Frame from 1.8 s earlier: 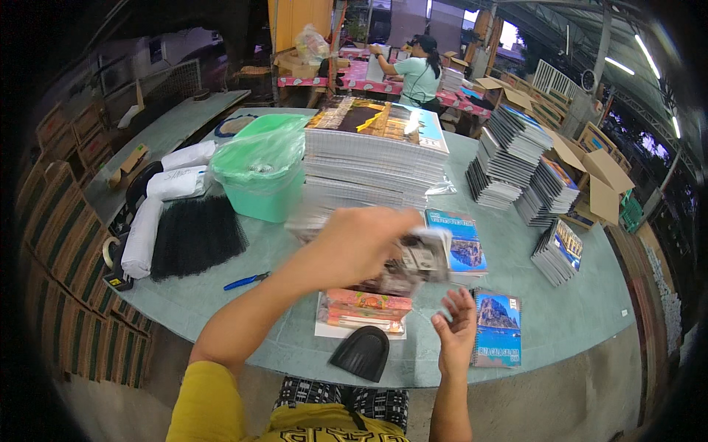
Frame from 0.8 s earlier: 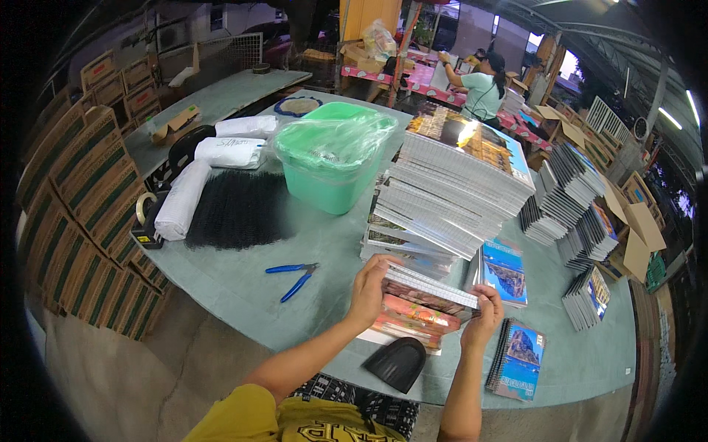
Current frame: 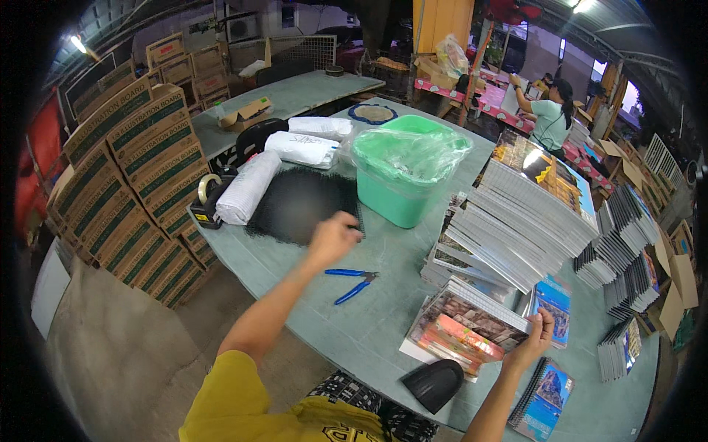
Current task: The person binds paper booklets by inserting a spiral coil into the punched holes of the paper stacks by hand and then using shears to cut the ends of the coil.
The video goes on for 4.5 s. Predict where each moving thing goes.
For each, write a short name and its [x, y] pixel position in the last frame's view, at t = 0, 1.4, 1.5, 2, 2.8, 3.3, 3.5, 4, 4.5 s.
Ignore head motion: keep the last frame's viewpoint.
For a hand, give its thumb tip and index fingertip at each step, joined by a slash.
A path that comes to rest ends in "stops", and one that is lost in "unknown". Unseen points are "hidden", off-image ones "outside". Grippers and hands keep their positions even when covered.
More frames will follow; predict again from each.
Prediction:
black spiral coil: hidden hidden hidden [292, 150] [430, 245] [410, 280] [416, 295] [421, 294] [407, 289]
left hand: [354, 238]/[349, 226] [287, 200]/[283, 207] [280, 186]/[279, 191] [290, 135]/[289, 133] [444, 224]/[435, 222] [427, 290]/[432, 279] [434, 305]/[435, 290] [435, 296]/[430, 289] [422, 299]/[423, 285]
right hand: [540, 315]/[534, 313] [454, 336]/[453, 325] [453, 334]/[455, 321] [456, 324]/[460, 310] [452, 308]/[461, 301] [447, 296]/[456, 290] [449, 301]/[455, 292] [448, 303]/[452, 292] [447, 308]/[454, 298]

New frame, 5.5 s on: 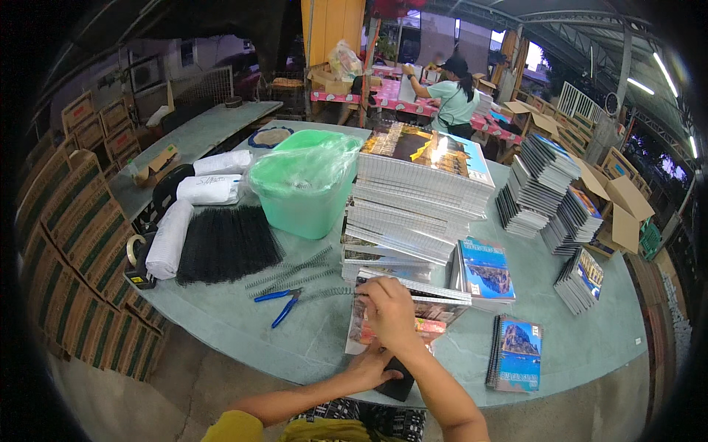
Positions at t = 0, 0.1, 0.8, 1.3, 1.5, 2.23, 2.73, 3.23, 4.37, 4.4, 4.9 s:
blue-handled shears: [283, 301] [283, 301] [283, 301] [283, 301] [283, 301] [283, 301] [283, 301] [283, 301] [290, 300] [291, 299] [334, 302]
black rubber pad: [396, 379] [394, 378] [344, 289] [365, 291] [397, 316] [401, 333] [422, 337] [395, 371] stops
blue-covered booklet: [414, 306] [409, 309] [402, 311] [406, 310] [421, 310] [404, 306] [401, 304] [402, 309] [408, 312] [411, 312] [399, 309]
black spiral coil: [326, 293] [320, 305] [334, 292] [346, 280] [359, 279] [384, 291] [391, 291] [395, 300] stops
left hand: [394, 365]/[396, 343] [395, 368]/[399, 344] [352, 303]/[352, 285] [369, 294]/[371, 275] [380, 300]/[386, 284] [398, 323]/[404, 312] [418, 325]/[431, 308] [418, 341]/[430, 325] [282, 312]/[284, 292] [283, 313]/[284, 292] [335, 318]/[337, 307]
right hand: [365, 301]/[362, 289] [386, 305]/[384, 295] [402, 309]/[405, 304] [443, 311]/[446, 306] [445, 308]/[447, 305] [435, 308]/[434, 307] [465, 298]/[433, 299] [436, 313]/[435, 304] [357, 300]/[356, 288] [355, 296]/[354, 284] [354, 292]/[341, 279]

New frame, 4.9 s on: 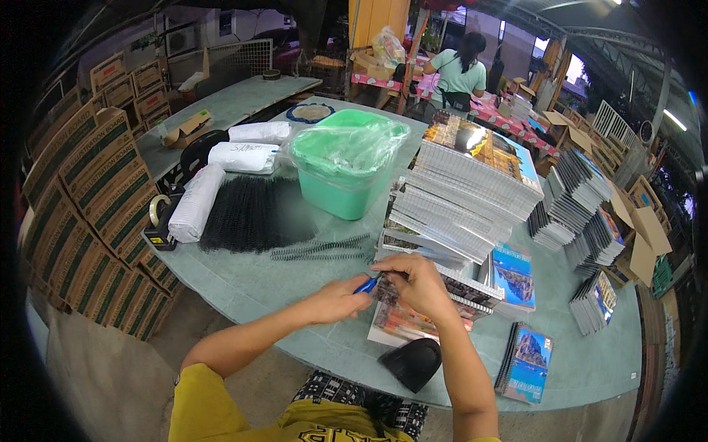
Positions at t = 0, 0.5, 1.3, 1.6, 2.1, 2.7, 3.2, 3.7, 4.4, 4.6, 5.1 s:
blue-handled shears: [366, 285] [367, 294] [344, 144] [331, 270] [314, 279] stops
blue-covered booklet: [434, 301] [439, 301] [439, 304] [450, 300] [516, 370] [523, 365] [525, 365] stops
blue-covered booklet: [454, 286] [454, 286] [454, 286] [454, 286] [454, 286] [454, 286] [454, 286] [454, 286] [444, 296] [448, 294] [443, 304]
black spiral coil: [431, 291] [439, 295] [439, 303] [488, 338] [542, 376] [545, 372] hidden hidden hidden hidden hidden
black spiral coil: hidden hidden hidden hidden [315, 247] [314, 242] [318, 239] [290, 243] [339, 261] [325, 283] [342, 271]
left hand: [366, 302]/[367, 291] [368, 300]/[367, 298] [352, 158]/[342, 136] [325, 280]/[320, 261] [282, 259]/[282, 247] [276, 256]/[276, 249] [282, 235]/[282, 237] [250, 200]/[260, 198] [356, 260]/[355, 261] [366, 265]/[363, 264] [358, 264]/[358, 264]
right hand: [389, 278]/[378, 263] [390, 275]/[398, 268] [413, 306]/[422, 298] [461, 310]/[468, 301] [544, 385]/[543, 383] [543, 381]/[546, 378] [513, 341]/[539, 325] [524, 321]/[531, 315] [396, 303]/[402, 289] [399, 286]/[407, 276] [397, 305]/[402, 292]

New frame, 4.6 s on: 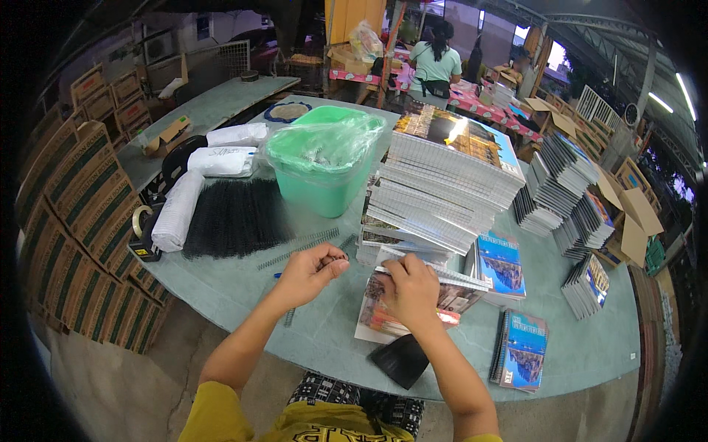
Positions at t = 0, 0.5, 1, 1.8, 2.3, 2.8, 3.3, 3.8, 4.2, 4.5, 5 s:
black rubber pad: [400, 360] [400, 360] [400, 360] [400, 360] [408, 363] [355, 279] [363, 269] [383, 265] [407, 298] [406, 336] [429, 315]
blue-covered booklet: [429, 288] [425, 299] [427, 289] [423, 287] [424, 288] [420, 293] [415, 288] [423, 293] [426, 296] [414, 284] [415, 282]
black spiral coil: [304, 285] [321, 271] [354, 284] [350, 262] [342, 263] hidden hidden hidden [394, 268] [396, 267] [409, 266]
left hand: [343, 264]/[341, 263] [336, 263]/[336, 263] [371, 282]/[370, 271] [351, 275]/[350, 267] [405, 359]/[405, 336] [347, 292]/[357, 273] [366, 278]/[370, 258] [379, 272]/[388, 247] [387, 286]/[397, 266] [402, 313]/[408, 300] [414, 301]/[420, 287]
right hand: [379, 283]/[386, 272] [379, 302]/[383, 289] [383, 281]/[386, 269] [371, 277]/[381, 263] [376, 279]/[381, 264] [405, 290]/[406, 283] [409, 292]/[412, 282] [446, 296]/[447, 290] [440, 298]/[442, 295] [441, 296]/[442, 293] [455, 291]/[441, 290]

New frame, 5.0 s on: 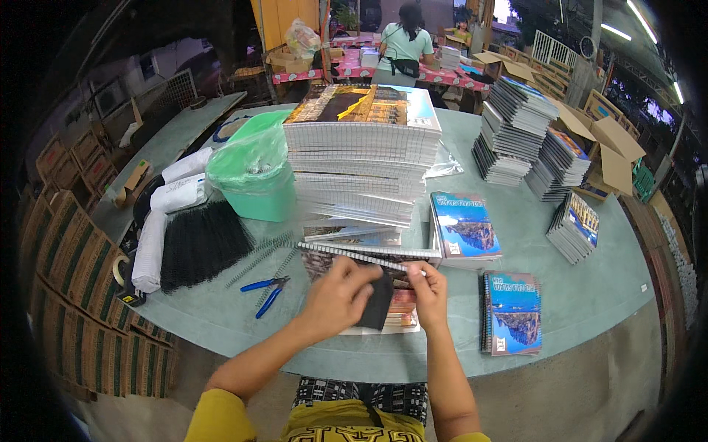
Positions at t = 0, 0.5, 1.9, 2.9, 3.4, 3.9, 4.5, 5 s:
blue-handled shears: [269, 291] [269, 291] [269, 291] [294, 278] [286, 279] [267, 259] [240, 170] [270, 291]
black rubber pad: [374, 301] [398, 321] [377, 357] stops
blue-covered booklet: [360, 267] [360, 271] [362, 295] [348, 278] [353, 277] [355, 278] [365, 287] [563, 262]
black spiral coil: [348, 253] [358, 262] [345, 281] [351, 267] [356, 264] [360, 271] [368, 285] [438, 301]
left hand: [362, 288]/[364, 272] [392, 306]/[397, 284] [342, 300]/[338, 293] [295, 295]/[301, 287] [294, 290]/[298, 293] [290, 270]/[289, 268] [259, 181]/[249, 174] [268, 277]/[261, 268]
right hand: [411, 268]/[398, 269] [426, 264]/[399, 260] [414, 291]/[414, 279] [315, 258]/[297, 242] [313, 262]/[315, 249] [308, 273]/[311, 263] [357, 293]/[364, 284] [546, 282]/[558, 256]

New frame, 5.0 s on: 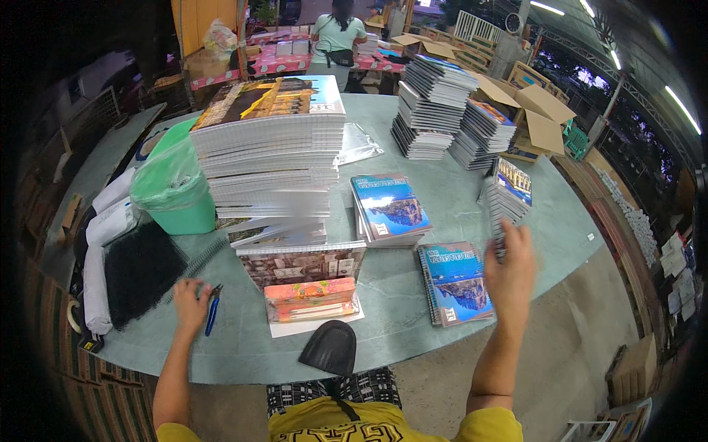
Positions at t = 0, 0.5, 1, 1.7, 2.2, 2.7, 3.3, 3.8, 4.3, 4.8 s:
black rubber pad: [330, 348] [330, 348] [330, 348] [330, 348] [330, 348] [330, 348] [330, 348] [275, 304] [241, 290] [274, 313]
blue-covered booklet: [500, 227] [458, 279] [454, 283] stops
blue-covered booklet: [301, 265] [301, 265] [302, 270] [304, 270] [302, 275] [295, 275] [281, 275] [294, 273] [283, 275] [283, 276]
black spiral coil: [378, 284] [429, 283] stops
black spiral coil: [201, 261] [193, 273] [186, 263] [232, 283] [237, 316] [225, 278] [227, 264] [232, 267] [227, 273] [239, 269]
left hand: [208, 290]/[200, 282] [174, 303]/[170, 295] [169, 276]/[164, 273] [240, 276]/[234, 263] [245, 266]/[246, 279] [230, 284]/[227, 273] [236, 273]/[233, 263] [268, 302]/[263, 273] [229, 282]/[225, 260] [263, 293]/[267, 272]
right hand: [486, 248]/[494, 220] [428, 278]/[433, 263] [262, 265]/[256, 251] [254, 272]/[261, 261] [259, 275]/[254, 264] [254, 274]/[252, 262] [262, 264]/[259, 251] [311, 259]/[313, 252] [300, 265]/[302, 261] [308, 265]/[304, 259]

